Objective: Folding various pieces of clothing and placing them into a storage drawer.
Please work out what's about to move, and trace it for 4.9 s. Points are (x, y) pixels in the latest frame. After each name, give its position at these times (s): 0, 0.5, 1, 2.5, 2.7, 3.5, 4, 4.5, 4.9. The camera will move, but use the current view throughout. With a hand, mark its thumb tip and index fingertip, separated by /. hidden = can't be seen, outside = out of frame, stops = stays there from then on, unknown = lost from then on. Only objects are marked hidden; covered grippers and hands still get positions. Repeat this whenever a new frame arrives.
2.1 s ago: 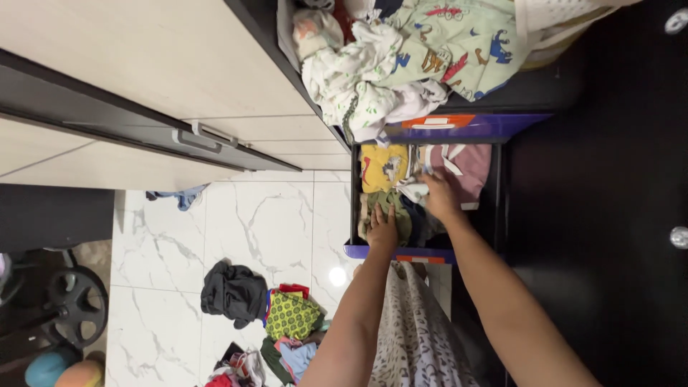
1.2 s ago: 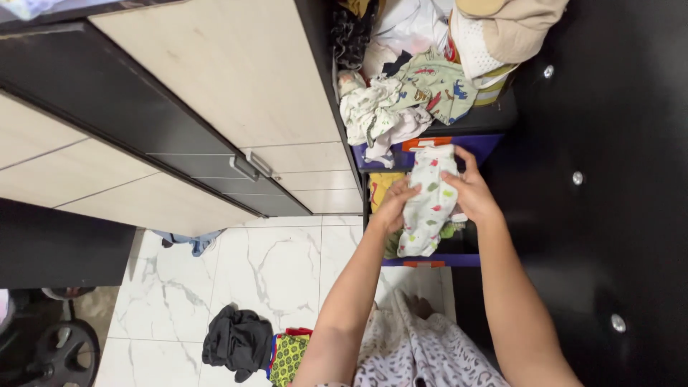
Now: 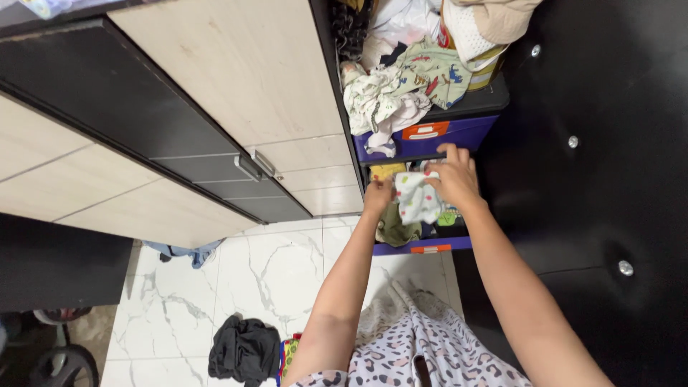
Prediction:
white garment with colorful spots: (417, 198) (404, 207) (420, 215) (444, 162) (450, 178) stops
white garment with small green print: (372, 99) (372, 99) (372, 99) (372, 99) (372, 99) (352, 11) (379, 27) (403, 123) (438, 164)
left hand: (393, 175)/(394, 187) (397, 209)/(401, 207) (406, 214)/(409, 214) (424, 174)/(413, 166) (416, 143)/(411, 141) (387, 72)/(367, 53) (324, 60)/(372, 41) (407, 121)/(375, 104) (401, 136)/(387, 143)
right hand: (425, 185)/(427, 172) (412, 240)/(415, 229) (436, 218)/(446, 200) (429, 186)/(426, 172) (423, 140)/(425, 134) outside (421, 19)/(429, 5) (443, 128)/(446, 115) (468, 122)/(472, 119)

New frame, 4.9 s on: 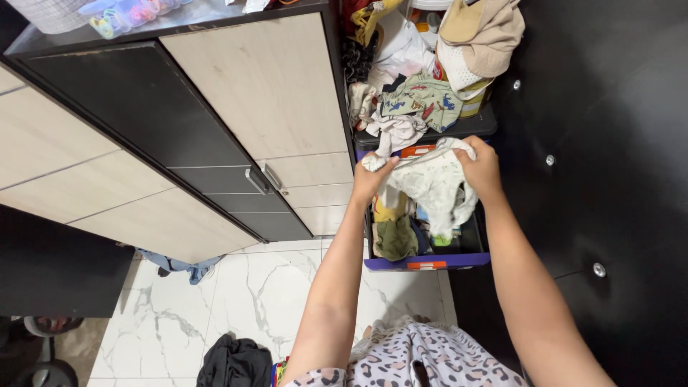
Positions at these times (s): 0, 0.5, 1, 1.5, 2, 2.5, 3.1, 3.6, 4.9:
white garment with small green print: (430, 185) (422, 212) (421, 196) (433, 183) (431, 220) (432, 225) (443, 196) (434, 197) (441, 198)
light green dinosaur-print garment: (421, 101) (421, 101) (421, 101) (421, 101) (421, 101) (421, 101) (421, 101) (421, 101) (422, 48)
left hand: (397, 161)/(384, 167) (423, 158)/(409, 163) (414, 175)/(411, 152) (432, 192)/(431, 184) (421, 207)/(420, 211) (427, 228)/(426, 237) (433, 213)/(439, 194) (426, 219)/(433, 201) (417, 111)/(413, 97)
right hand: (455, 149)/(459, 146) (421, 162)/(424, 166) (429, 178)/(423, 168) (432, 155)/(434, 146) (448, 195)/(452, 190) (443, 220)/(432, 228) (449, 206)/(457, 213) (436, 213)/(436, 181) outside

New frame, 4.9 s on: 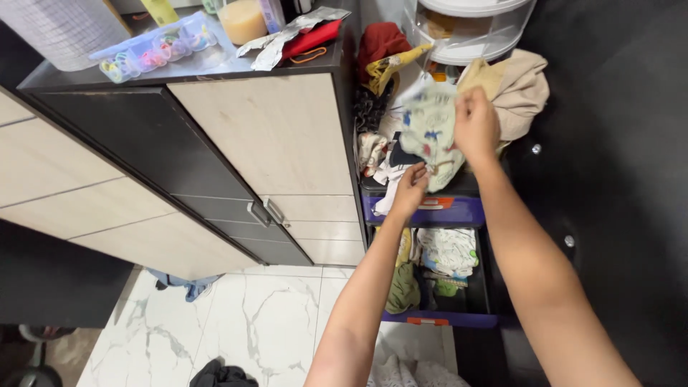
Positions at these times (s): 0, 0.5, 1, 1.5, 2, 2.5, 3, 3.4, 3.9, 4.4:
light green dinosaur-print garment: (432, 134) (432, 185) (413, 270) (409, 266) (399, 277) (398, 277) (408, 294) stops
navy and white lettered garment: (402, 157) (402, 157) (402, 157) (402, 157) (402, 157) (402, 157) (401, 151) (400, 129) (414, 213) (419, 249)
pale pink shirt with navy collar: (389, 183) (389, 183) (389, 183) (389, 183) (389, 183) (389, 183) (389, 183) (396, 156) (371, 218) (373, 247)
left hand: (426, 176)/(423, 163) (376, 184)/(421, 173) (407, 270)/(403, 266) (397, 270)/(397, 261) (402, 308)/(398, 292) (395, 303)/(392, 298) (413, 217)/(416, 216) (373, 173)/(409, 170) (390, 219)/(404, 212) (382, 252)/(396, 245)
right hand: (460, 98)/(465, 98) (467, 143)/(466, 145) (426, 268)/(433, 250) (422, 267)/(428, 256) (403, 304)/(400, 294) (398, 297)/(395, 290) (404, 176)/(404, 153) (416, 140)/(419, 121) (442, 218)/(455, 197) (449, 247)/(445, 236)

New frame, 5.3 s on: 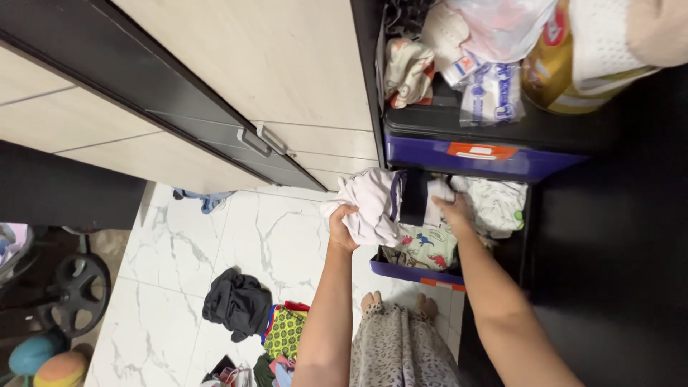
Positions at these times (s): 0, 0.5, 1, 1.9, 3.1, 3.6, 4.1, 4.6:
navy and white lettered garment: (421, 199) (424, 184) hidden hidden hidden (417, 200) stops
pale pink shirt with navy collar: (369, 205) (377, 199) (401, 200) (480, 222) (492, 243) (502, 252) (461, 233) (439, 240)
left hand: (353, 209)/(369, 194) (361, 200)/(375, 186) (386, 206)/(399, 202) (483, 163)/(461, 148) (445, 185)/(445, 174) (491, 262)/(503, 248) (461, 238)/(450, 229) (415, 234)/(431, 247)
right hand: (434, 198)/(456, 191) (409, 194)/(413, 172) (448, 166)/(423, 172) (534, 219)/(547, 191) (550, 184)/(536, 166) (556, 179)/(589, 152) (491, 239)/(470, 244) (459, 248)/(453, 238)

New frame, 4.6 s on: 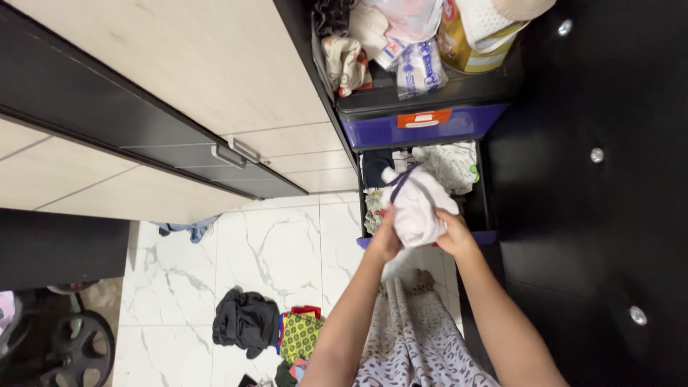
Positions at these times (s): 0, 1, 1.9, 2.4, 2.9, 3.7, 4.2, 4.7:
pale pink shirt with navy collar: (417, 206) (393, 201) (404, 217) (413, 214) stops
cream garment with orange trim: (346, 63) (346, 63) (346, 63) (362, 37) (439, 101) (402, 164) (407, 152) (407, 151)
left hand: (393, 203)/(411, 213) (382, 221)/(379, 207) (383, 205)/(379, 192) (383, 119)/(383, 113) (397, 106)/(409, 99) (380, 181)/(363, 169) (398, 174)/(392, 152) (402, 185)/(391, 155)
right hand: (435, 209)/(429, 202) (384, 223)/(379, 208) (364, 115)/(375, 102) (357, 0)/(371, 0) (453, 49)/(463, 56) (431, 162)/(439, 146) (398, 175)/(393, 149) (401, 181)/(390, 147)

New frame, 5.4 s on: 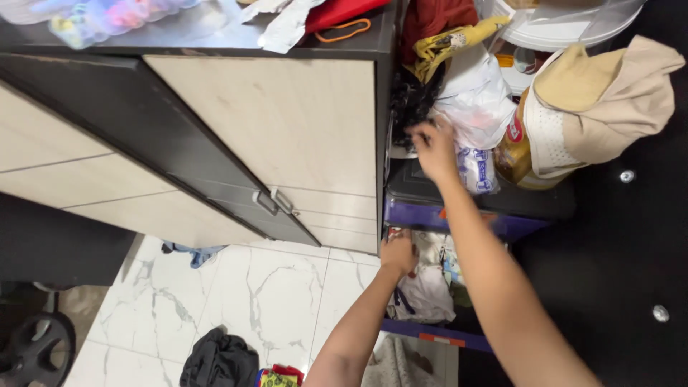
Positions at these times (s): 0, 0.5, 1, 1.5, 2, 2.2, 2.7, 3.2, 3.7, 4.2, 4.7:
cream garment with orange trim: (409, 241) outside stops
black shorts with white pattern: (412, 105) (453, 78) (447, 222) (427, 282) (437, 287) (440, 290) (447, 286) (446, 292) (443, 307) (406, 314) (421, 302)
left hand: (413, 252)/(405, 228) (446, 200)/(448, 193) (406, 171)/(441, 170) (418, 243)/(428, 243) (436, 275)/(410, 259) (413, 261)/(388, 236) (369, 228)/(367, 233) (375, 243)/(364, 240) (437, 277)/(430, 257) (401, 283)/(394, 263) (399, 290)/(411, 294)
right hand: (415, 137)/(413, 128) (475, 58)/(489, 50) (479, 264)/(478, 236) (465, 251)/(485, 240) (480, 248)/(465, 249) (504, 259)/(491, 267) (547, 296)/(549, 287) (542, 293)/(554, 292) (456, 273)/(440, 260) (435, 310)/(430, 296) (434, 289)/(429, 284)

